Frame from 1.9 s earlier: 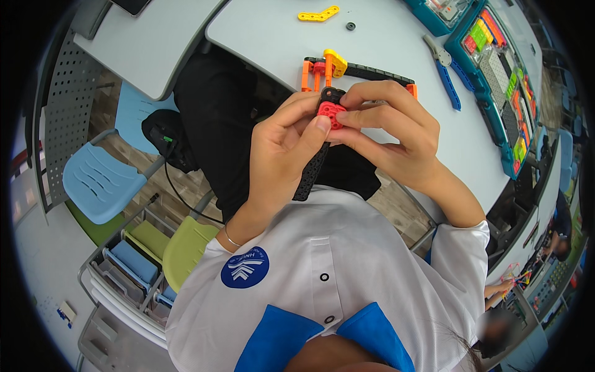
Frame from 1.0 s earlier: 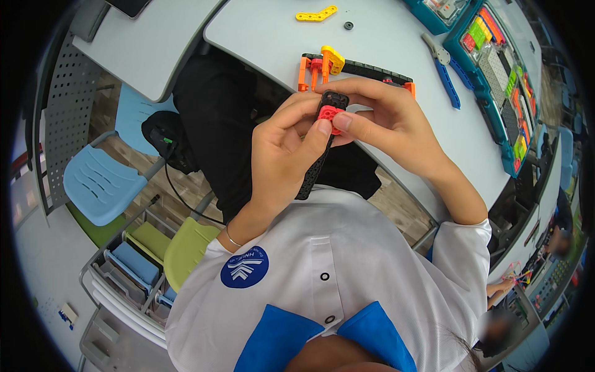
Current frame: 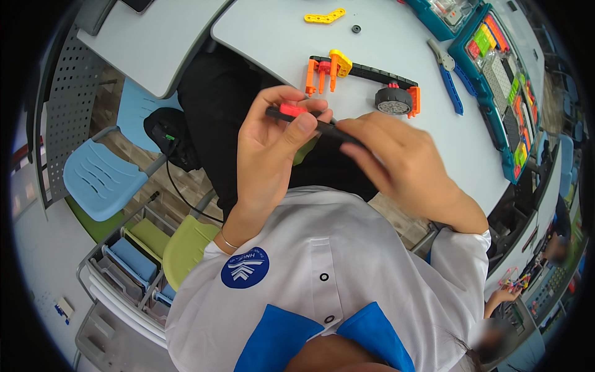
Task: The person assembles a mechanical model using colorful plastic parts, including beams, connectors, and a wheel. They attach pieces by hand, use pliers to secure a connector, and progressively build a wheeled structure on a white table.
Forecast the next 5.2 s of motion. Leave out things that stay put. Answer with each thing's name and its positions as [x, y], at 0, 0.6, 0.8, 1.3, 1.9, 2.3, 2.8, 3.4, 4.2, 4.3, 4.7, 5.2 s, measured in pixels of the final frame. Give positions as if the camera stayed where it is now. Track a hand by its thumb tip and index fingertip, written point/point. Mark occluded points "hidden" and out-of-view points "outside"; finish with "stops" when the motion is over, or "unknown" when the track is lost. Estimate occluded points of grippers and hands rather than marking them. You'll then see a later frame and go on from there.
black perforated beam with red connector: [324, 128] [357, 119] [357, 112] [357, 106] [360, 110] [359, 106] [358, 105] [358, 131] [347, 141] [342, 143] [353, 139] [359, 137]
yellow bent beam: [326, 18] [326, 18] [326, 18] [326, 18] [326, 18] [326, 18] [326, 18] [326, 18] [369, 144] [361, 150] [343, 151] [387, 113]
left hand: [310, 114]/[303, 83] [311, 119]/[313, 101] [308, 109]/[308, 96] [314, 106]/[313, 96] [308, 106]/[308, 97] [306, 104]/[305, 97] [307, 104]/[307, 95] [292, 121]/[284, 107] [305, 147]/[289, 133] [298, 145]/[289, 138] [299, 151]/[282, 132] [307, 148]/[289, 124]
right hand: [348, 158]/[349, 125] [380, 129]/[382, 116] [377, 115]/[381, 100] [362, 114]/[368, 101] [441, 103]/[443, 76] [410, 121]/[408, 61] [404, 119]/[400, 66] [399, 34]/[395, 20] [361, 164]/[383, 139] [354, 167]/[376, 145] [345, 177]/[363, 158] [383, 141]/[411, 122]

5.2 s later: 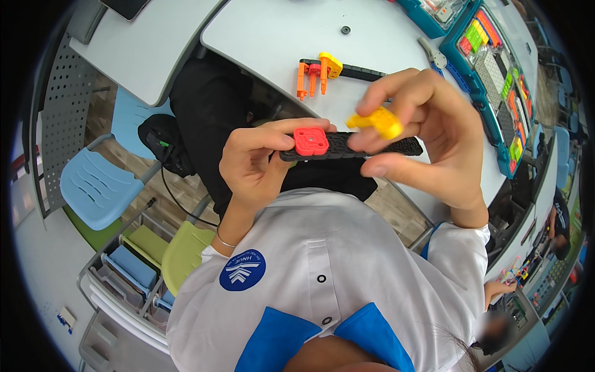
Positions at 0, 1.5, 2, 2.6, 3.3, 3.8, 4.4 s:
black perforated beam with red connector: [350, 146] [320, 106] [276, 101] [258, 79] [275, 88] [301, 92] [312, 96]
yellow bent beam: [377, 122] [323, 194] [302, 155] [287, 116] [318, 119] [340, 146] [342, 150]
wheeled assembly with black beam and orange connectors: [356, 76] [356, 76] [356, 76] [359, 92] [361, 79] stops
left hand: [298, 159]/[279, 136] [313, 189]/[316, 122] [288, 143]/[294, 135] [271, 100]/[277, 99] [298, 108]/[299, 104] [336, 132]/[328, 116] [342, 139]/[335, 119]
right hand: [373, 149]/[401, 130] [347, 197]/[345, 201] [371, 159]/[385, 112] [388, 135]/[396, 116] [398, 82]/[397, 76] [357, 127]/[354, 120] [355, 130]/[354, 119]

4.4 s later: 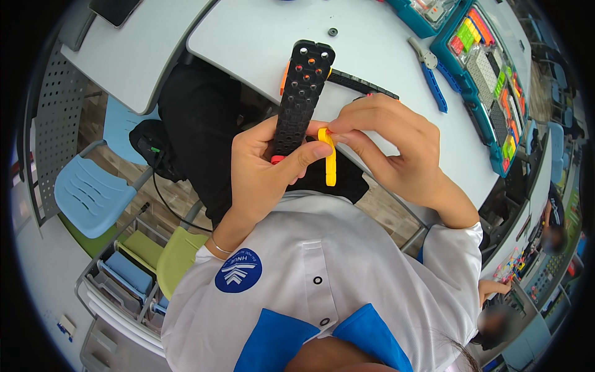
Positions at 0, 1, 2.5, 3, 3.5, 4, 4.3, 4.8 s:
black perforated beam with red connector: [298, 102] [291, 91] [252, 93] [250, 101] [257, 137] [222, 127] [260, 107] [272, 104]
yellow bent beam: [329, 156] [345, 161] [318, 129] [317, 142] [312, 184] [303, 163] [327, 156] [302, 208]
small red pin: hidden [342, 136] [301, 108] [308, 120] [307, 164] [284, 147] [303, 136] [282, 197]
small red pin: hidden hidden [329, 109] [312, 128] [312, 169] [296, 154] [318, 139] [294, 199]
left hand: [329, 145]/[322, 125] [335, 145]/[335, 128] [299, 119]/[298, 98] [306, 132]/[300, 109] [305, 173]/[298, 153] [287, 159]/[279, 138] [280, 135]/[297, 125] [268, 128]/[296, 110]
right hand: [341, 135]/[340, 126] [353, 137]/[348, 124] [344, 116]/[335, 93] [329, 134]/[327, 113] [325, 176]/[327, 156] [309, 193]/[305, 157] [335, 162]/[333, 141] [318, 205]/[310, 199]

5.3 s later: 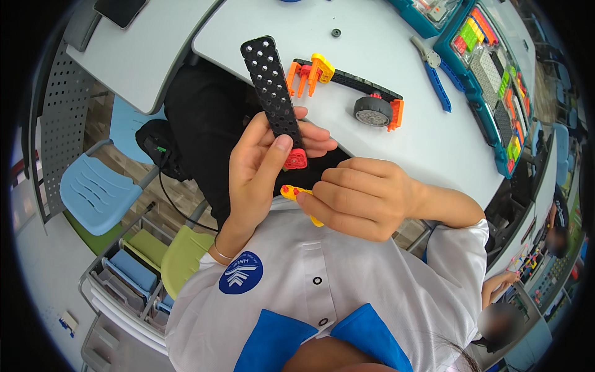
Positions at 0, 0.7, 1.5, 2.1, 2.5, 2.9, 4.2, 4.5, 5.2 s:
black perforated beam with red connector: [276, 100] [284, 97] [296, 102] [308, 189] [307, 187] [343, 179] [348, 148] [348, 154] [335, 173]
yellow bent beam: [305, 202] [316, 150] [322, 147] [333, 180] [313, 176] [308, 192] [331, 142] [329, 159] [328, 173]
small red pin: [285, 189] [290, 146] hidden hidden hidden hidden hidden [318, 149] [318, 153]
small red pin: [297, 192] [304, 145] hidden hidden hidden hidden hidden [325, 150] [325, 160]
left hand: [284, 132]/[300, 109] [277, 139]/[302, 99] [296, 144]/[313, 108] [309, 156]/[345, 158] [310, 148]/[337, 149] [322, 159]/[332, 164] [316, 166]/[328, 146] [314, 169]/[326, 149] [315, 174]/[325, 146]
right hand: [320, 202]/[309, 195] [327, 159]/[323, 143] [328, 169]/[330, 143] [340, 185]/[322, 165] [332, 178]/[323, 162] [328, 190]/[322, 179] [344, 153]/[340, 139] [346, 164]/[340, 151] [344, 172]/[340, 161]

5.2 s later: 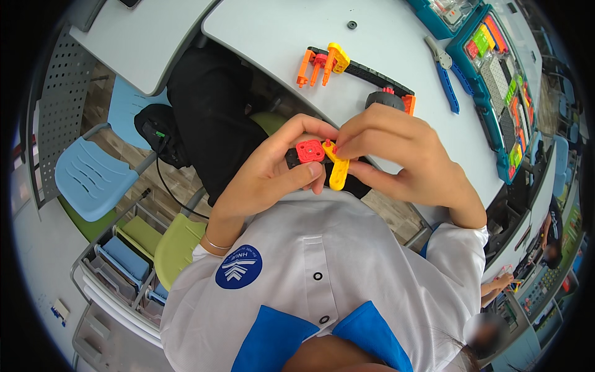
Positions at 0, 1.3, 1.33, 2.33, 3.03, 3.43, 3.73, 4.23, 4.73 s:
black perforated beam with red connector: [344, 166] [307, 182] [303, 180] [276, 155] [275, 148] [272, 155] [274, 152] [238, 152] [242, 152]
yellow bent beam: [337, 165] [346, 163] [345, 161] [309, 129] [314, 142] [301, 149] [309, 149] [243, 116] [250, 116]
blue-handled pliers: [447, 69] [447, 69] [447, 69] [438, 83] [394, 125] [391, 137] [394, 133] [417, 53] [425, 53]
small red pin: [328, 143] [321, 141] [320, 140] [304, 97] [324, 112] [318, 122] [328, 122] [374, 29] [369, 21]
small red pin: [336, 151] [335, 148] [334, 147] [310, 112] [325, 127] [316, 137] [322, 136] [251, 101] [258, 103]
left hand: [324, 165]/[335, 137] [302, 140]/[324, 142] [301, 144]/[323, 144] [293, 104]/[315, 104] [314, 127]/[318, 118] [303, 133]/[313, 126] [310, 131]/[316, 126] [229, 94]/[256, 95] [241, 94]/[263, 97]
right hand: [354, 165]/[351, 153] [354, 153]/[348, 151] [352, 154]/[346, 153] [438, 94]/[452, 75] [412, 153]/[397, 99] [402, 166]/[391, 109] [419, 167]/[390, 113] [421, 71]/[423, 44] [428, 77]/[429, 42]

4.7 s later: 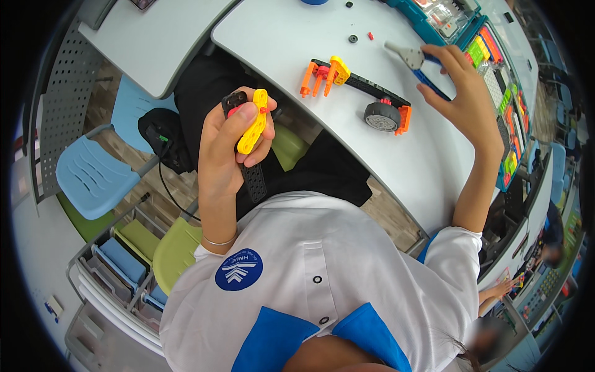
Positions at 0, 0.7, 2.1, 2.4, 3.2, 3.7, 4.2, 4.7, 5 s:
black perforated beam with red connector: [247, 156] [268, 159] [231, 154] [233, 156] [242, 155] [285, 164] [289, 170] [282, 149] [272, 139]
yellow bent beam: [256, 123] [299, 143] [237, 125] [241, 127] [256, 128] [324, 150] [327, 146] [329, 153] [323, 160]
blue-handled pliers: [421, 65] [378, 138] [434, 61] [425, 61] [425, 68] [420, 70] stops
small red pin: [263, 111] [308, 129] [392, 33] [388, 40] [367, 24] stops
left hand: [249, 101]/[268, 105] [295, 121]/[308, 123] [226, 108]/[240, 106] [231, 108]/[244, 108] [247, 109]/[262, 108] [313, 133]/[323, 131] [296, 118]/[311, 126] [244, 113]/[278, 100] [251, 104]/[272, 84]
right hand: [424, 88]/[425, 54] [393, 165]/[382, 113] [433, 80]/[437, 51] [421, 82]/[427, 49] [419, 88]/[426, 57] [388, 83]/[387, 65] [335, 166]/[330, 153] [326, 171]/[332, 154] [318, 177]/[328, 162]

